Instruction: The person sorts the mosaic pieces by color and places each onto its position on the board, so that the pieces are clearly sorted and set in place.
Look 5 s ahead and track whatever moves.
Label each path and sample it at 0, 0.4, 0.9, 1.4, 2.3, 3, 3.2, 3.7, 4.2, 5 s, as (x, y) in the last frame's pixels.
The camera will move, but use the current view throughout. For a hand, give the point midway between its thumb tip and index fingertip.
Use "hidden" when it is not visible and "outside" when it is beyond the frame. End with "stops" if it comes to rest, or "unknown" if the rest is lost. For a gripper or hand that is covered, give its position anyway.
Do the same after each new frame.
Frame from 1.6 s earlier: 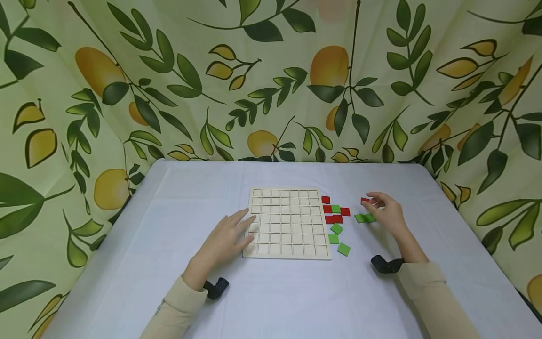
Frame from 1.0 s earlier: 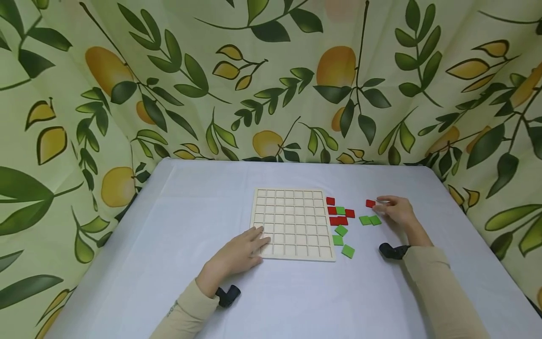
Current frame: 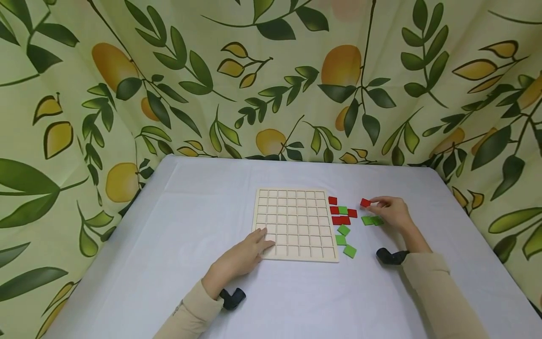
red square tile: (365, 202) (350, 206) (332, 210) (316, 213) (297, 212) (282, 212) (277, 212) (269, 209) (267, 210) (262, 211)
right hand: (375, 206) (358, 208) (339, 212) (324, 216) (304, 215) (287, 215) (283, 215) (275, 211) (272, 211) (267, 212)

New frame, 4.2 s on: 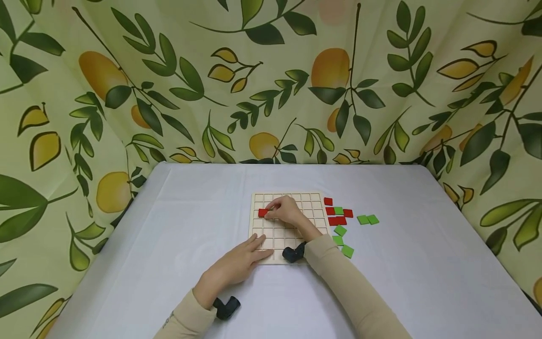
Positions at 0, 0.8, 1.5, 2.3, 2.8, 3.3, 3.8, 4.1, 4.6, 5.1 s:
red square tile: (348, 213) (348, 213) (348, 213) (348, 213) (348, 213) (347, 212) (349, 213) (351, 212) (345, 213) (337, 216)
right hand: (267, 214) (262, 215) (273, 214) (327, 216) (349, 221) (355, 215) (357, 215) (358, 215) (353, 216) (345, 218)

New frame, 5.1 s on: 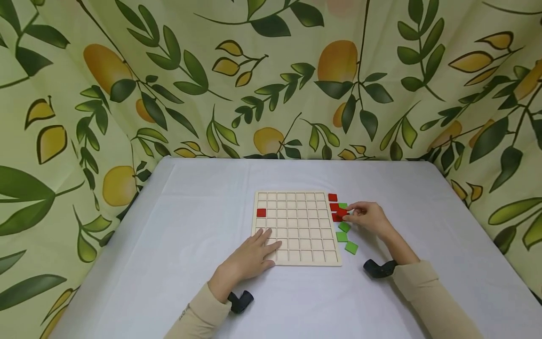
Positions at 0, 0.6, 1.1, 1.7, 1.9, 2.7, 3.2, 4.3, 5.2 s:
red square tile: (342, 213) (331, 215) (320, 217) (309, 216) (306, 215) (295, 213) (289, 212) (280, 210) (272, 212)
right hand: (349, 215) (339, 219) (328, 221) (317, 220) (314, 219) (302, 216) (295, 215) (285, 213) (277, 214)

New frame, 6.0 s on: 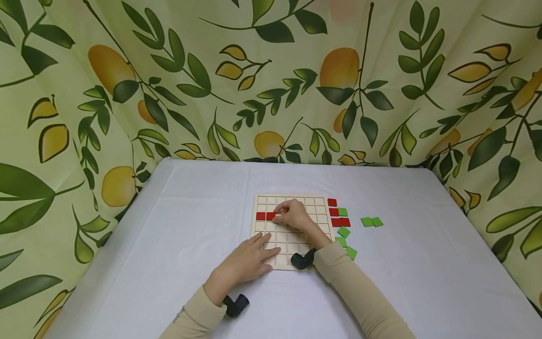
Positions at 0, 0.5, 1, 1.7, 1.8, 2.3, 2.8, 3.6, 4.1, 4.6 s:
right hand: (275, 218) (276, 218) (281, 217) (296, 214) (299, 214) (310, 210) (320, 208) (333, 204) (337, 200) (338, 201)

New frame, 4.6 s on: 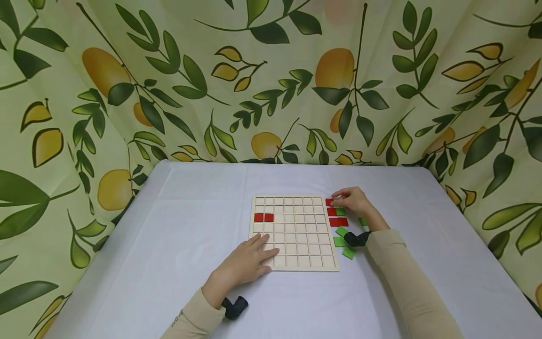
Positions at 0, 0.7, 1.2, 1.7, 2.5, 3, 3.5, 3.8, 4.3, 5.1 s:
red square tile: (329, 202) (330, 202) (330, 202) (331, 202) (328, 204) (325, 204) (318, 209) (315, 210) (309, 213) (302, 214)
right hand: (336, 200) (336, 203) (337, 203) (337, 202) (335, 204) (331, 207) (324, 210) (322, 212) (315, 216) (307, 217)

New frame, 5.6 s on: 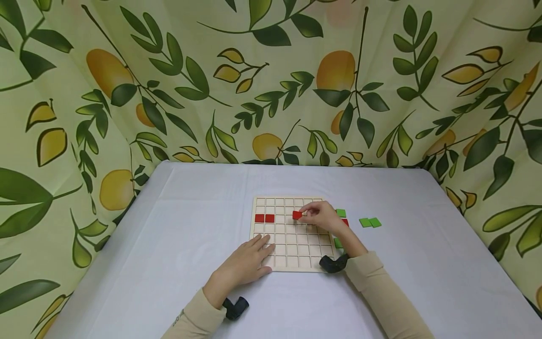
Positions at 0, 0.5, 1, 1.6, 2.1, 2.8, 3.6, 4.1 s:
red square tile: (297, 215) (290, 217) (286, 217) (281, 217) stops
right hand: (302, 218) (295, 219) (290, 219) (286, 219) (285, 220) (284, 220) (287, 221) (292, 222)

